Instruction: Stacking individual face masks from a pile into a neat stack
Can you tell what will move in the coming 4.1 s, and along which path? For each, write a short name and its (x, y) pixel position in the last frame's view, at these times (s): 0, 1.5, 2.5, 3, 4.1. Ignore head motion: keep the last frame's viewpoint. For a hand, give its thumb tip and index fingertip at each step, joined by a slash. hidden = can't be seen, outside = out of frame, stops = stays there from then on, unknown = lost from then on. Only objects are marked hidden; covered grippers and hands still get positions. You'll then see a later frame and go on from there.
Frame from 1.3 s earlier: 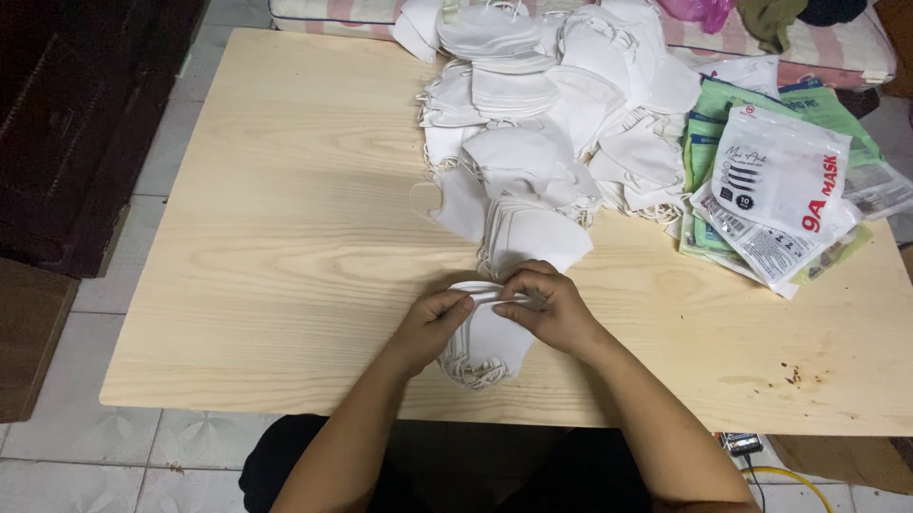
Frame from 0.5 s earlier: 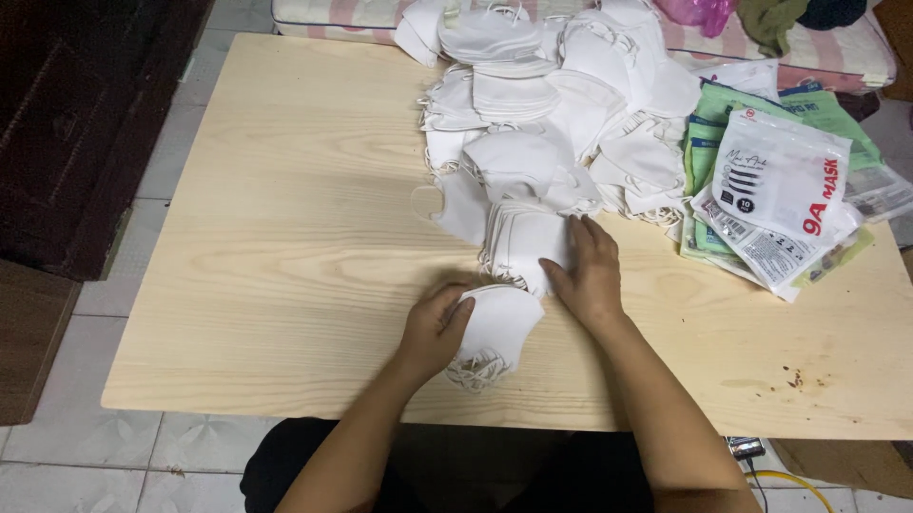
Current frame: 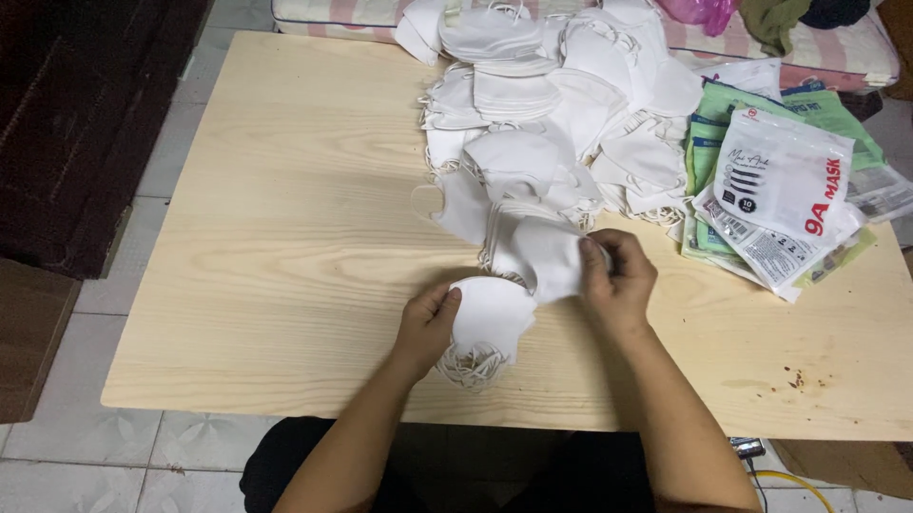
white face mask: (551, 258) (492, 315) hidden hidden hidden
white face mask: hidden (552, 238) (499, 315) hidden hidden
white face mask: hidden hidden (531, 240) (557, 241) (500, 314)
right hand: (588, 241)/(595, 240) (578, 242)/(582, 236) (541, 262)/(574, 216) (602, 241)/(610, 237) (553, 253)/(576, 221)

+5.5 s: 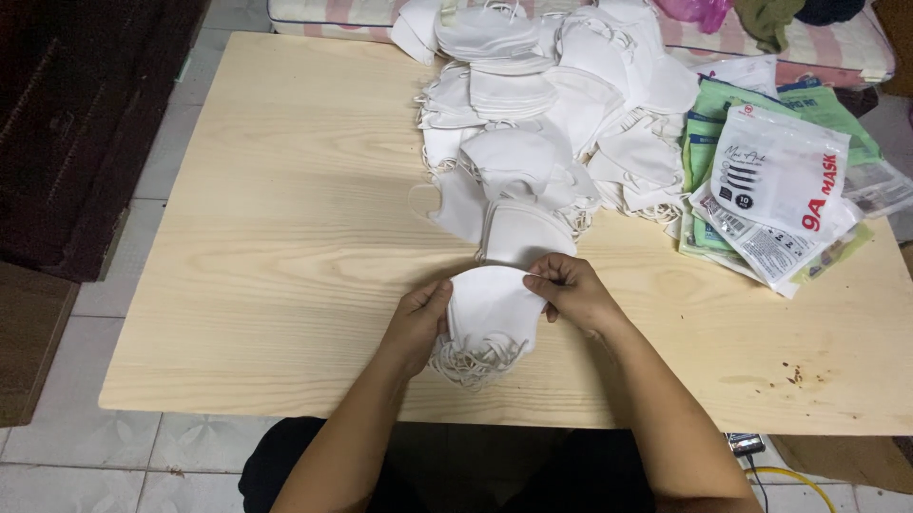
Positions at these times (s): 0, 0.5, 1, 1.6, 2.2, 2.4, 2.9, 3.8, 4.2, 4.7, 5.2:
stack of white face masks: (488, 322) (438, 277) (380, 280) (450, 281) (494, 303) (497, 305) stops
white face mask: (495, 302) (440, 269) (383, 270) hidden hidden hidden hidden hidden hidden hidden hidden
white face mask: (529, 235) (529, 235) (382, 192) (455, 260) (499, 288) (500, 294) (502, 299) (502, 298) hidden hidden hidden
white face mask: hidden hidden hidden hidden (537, 222) (537, 222) (534, 230) (569, 221) (511, 287) (509, 295) (511, 297)
left hand: (453, 282)/(468, 280) (398, 257)/(402, 248) (332, 269)/(337, 262) (406, 263)/(410, 259) (473, 268)/(477, 262) (466, 274)/(471, 266) (469, 283)/(473, 275) (472, 283)/(476, 275) (464, 277)/(470, 270) (472, 284)/(475, 274) (474, 284)/(476, 272)
right hand: (528, 282)/(530, 278) (487, 209)/(500, 180) (415, 187)/(422, 177) (487, 236)/(486, 223) (525, 270)/(527, 266) (544, 246)/(553, 240) (566, 241)/(573, 234) (610, 220)/(619, 217) (543, 266)/(548, 260) (550, 252)/(556, 251) (562, 244)/(574, 236)

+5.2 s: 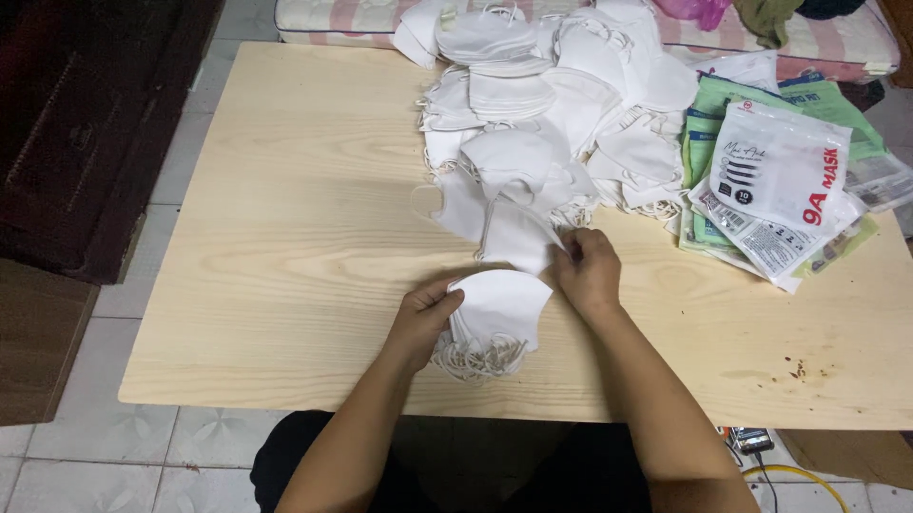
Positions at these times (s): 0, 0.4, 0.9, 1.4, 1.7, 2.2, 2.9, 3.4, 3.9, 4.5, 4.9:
stack of white face masks: (494, 318) (494, 319) (495, 319) (498, 318) (497, 320) (499, 320) (489, 326) (500, 315) (496, 328) (500, 335) (501, 336)
white face mask: (521, 235) (549, 237) (558, 223) (508, 302) (506, 305) (507, 309) hidden hidden hidden hidden hidden
white face mask: hidden hidden hidden (550, 229) (550, 229) (547, 236) (531, 286) (507, 304) (501, 318) hidden hidden
left hand: (466, 292)/(468, 279) (467, 291)/(470, 279) (466, 293)/(470, 281) (470, 293)/(475, 280) (473, 289)/(479, 280) (464, 305)/(458, 269) (464, 285)/(474, 282) (464, 284)/(474, 285) (476, 292)/(484, 290) (475, 291)/(485, 297) (478, 296)/(481, 301)
right hand: (555, 250)/(567, 242) (584, 241)/(603, 231) (610, 223)/(620, 228) (543, 276)/(551, 272) (538, 280)/(545, 278) (565, 256)/(595, 212) (560, 263)/(566, 243) (535, 285)/(538, 269) (504, 301)/(499, 278) (510, 302)/(511, 294) (510, 288)/(510, 282)

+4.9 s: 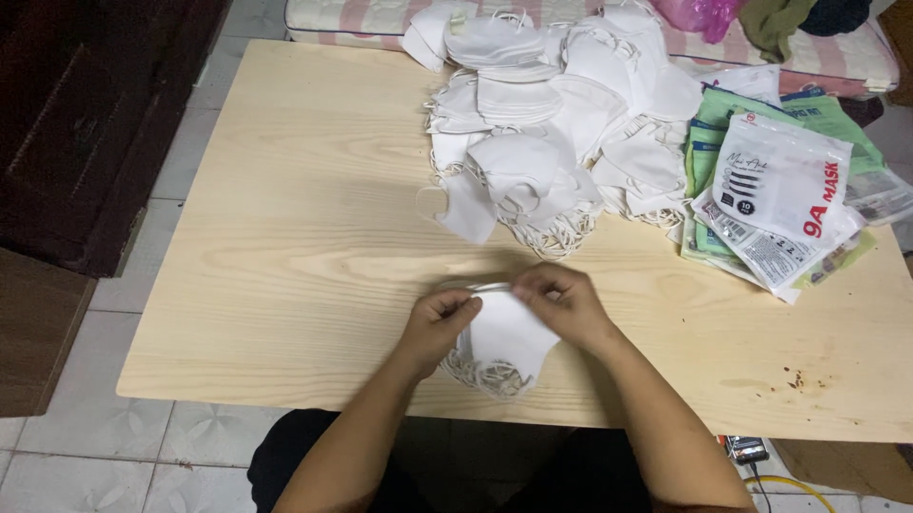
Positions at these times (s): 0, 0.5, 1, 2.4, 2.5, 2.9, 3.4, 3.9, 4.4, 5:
stack of white face masks: (502, 339) (428, 268) (491, 313) (504, 338) (503, 337) (500, 324) (493, 322) (488, 322) (502, 342) (503, 342)
small stack of white face masks: hidden (475, 331) (567, 279) (566, 271) stops
white face mask: hidden hidden hidden hidden hidden hidden (576, 274) (564, 345) (520, 347) (517, 346)
left hand: (480, 299)/(482, 304) (373, 253)/(378, 253) (450, 281)/(451, 283) (480, 301)/(492, 289) (485, 305)/(494, 288) (473, 292)/(479, 287) (463, 290)/(469, 283) (464, 293)/(472, 281) (474, 303)/(488, 294) (483, 308)/(493, 296)
right hand: (512, 291)/(513, 285) (475, 325)/(489, 274) (589, 280)/(597, 249) (512, 304)/(513, 294) (510, 304)/(511, 292) (563, 263)/(572, 242) (585, 262)/(587, 252) (553, 309)/(549, 300) (512, 312)/(511, 302) (506, 310)/(507, 301)

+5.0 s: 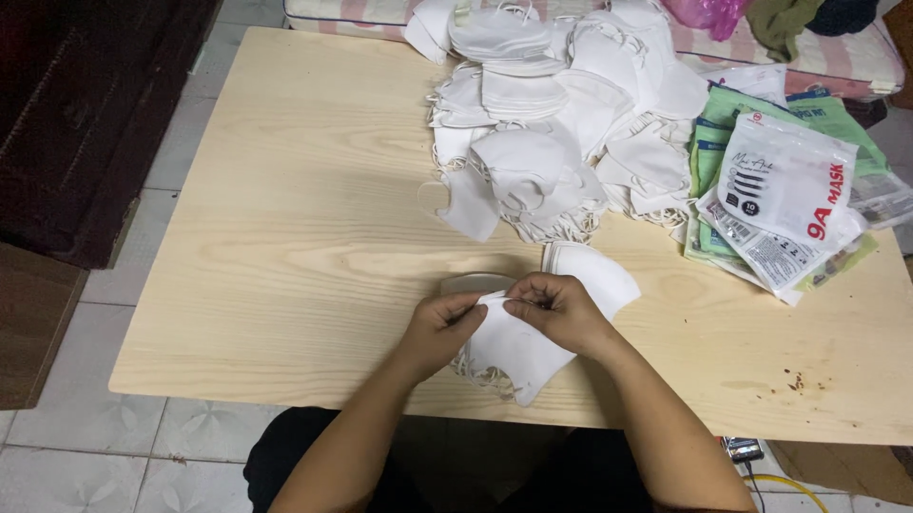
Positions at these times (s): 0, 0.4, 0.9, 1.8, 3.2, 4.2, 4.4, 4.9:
white face mask: (519, 348) (511, 330) (505, 326) hidden hidden hidden hidden hidden
white face mask: hidden hidden (578, 279) (514, 345) (506, 331) hidden hidden hidden
white face mask: hidden hidden hidden hidden (576, 273) (512, 348) (512, 348) (511, 338)
left hand: (486, 309)/(495, 296) (478, 301)/(486, 291) (469, 296)/(475, 288) (479, 302)/(488, 297) (474, 300)/(479, 291) (479, 302)/(486, 293) (474, 300)/(482, 291) (473, 302)/(477, 292)
right hand: (508, 310)/(509, 302) (577, 275)/(587, 248) (582, 264)/(588, 251) (503, 310)/(505, 300) (578, 276)/(591, 246) (499, 310)/(500, 307) (497, 310)/(500, 306) (518, 274)/(516, 279)

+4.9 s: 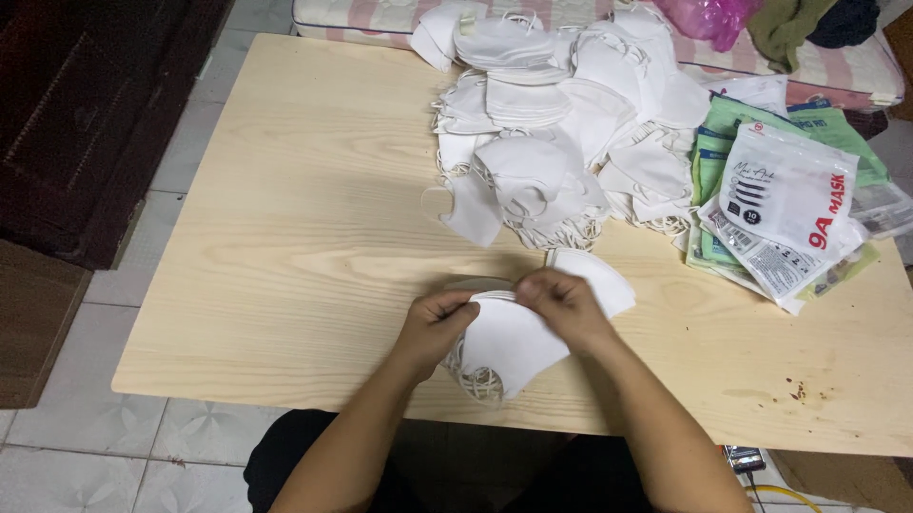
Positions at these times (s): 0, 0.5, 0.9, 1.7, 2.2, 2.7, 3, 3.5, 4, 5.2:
white face mask: hidden (576, 279) (579, 278) (516, 348) (513, 341) (508, 338) (508, 338) hidden hidden hidden
white face mask: hidden hidden hidden hidden hidden (574, 278) (580, 285) (533, 345) (516, 348) (505, 347)
left hand: (475, 306)/(480, 296) (479, 306)/(482, 296) (477, 304)/(482, 294) (479, 302)/(488, 294) (479, 305)/(482, 294) (475, 303)/(480, 292) (474, 304)/(479, 294) (479, 302)/(485, 290) (477, 303)/(485, 294) (482, 305)/(475, 267)
right hand: (521, 279)/(519, 283) (582, 282)/(595, 253) (604, 255)/(607, 246) (502, 316)/(507, 314) (528, 286)/(526, 286) (577, 281)/(590, 255) (590, 270)/(595, 256) (534, 317)/(537, 293) (506, 319)/(507, 300) (506, 314)/(506, 303)

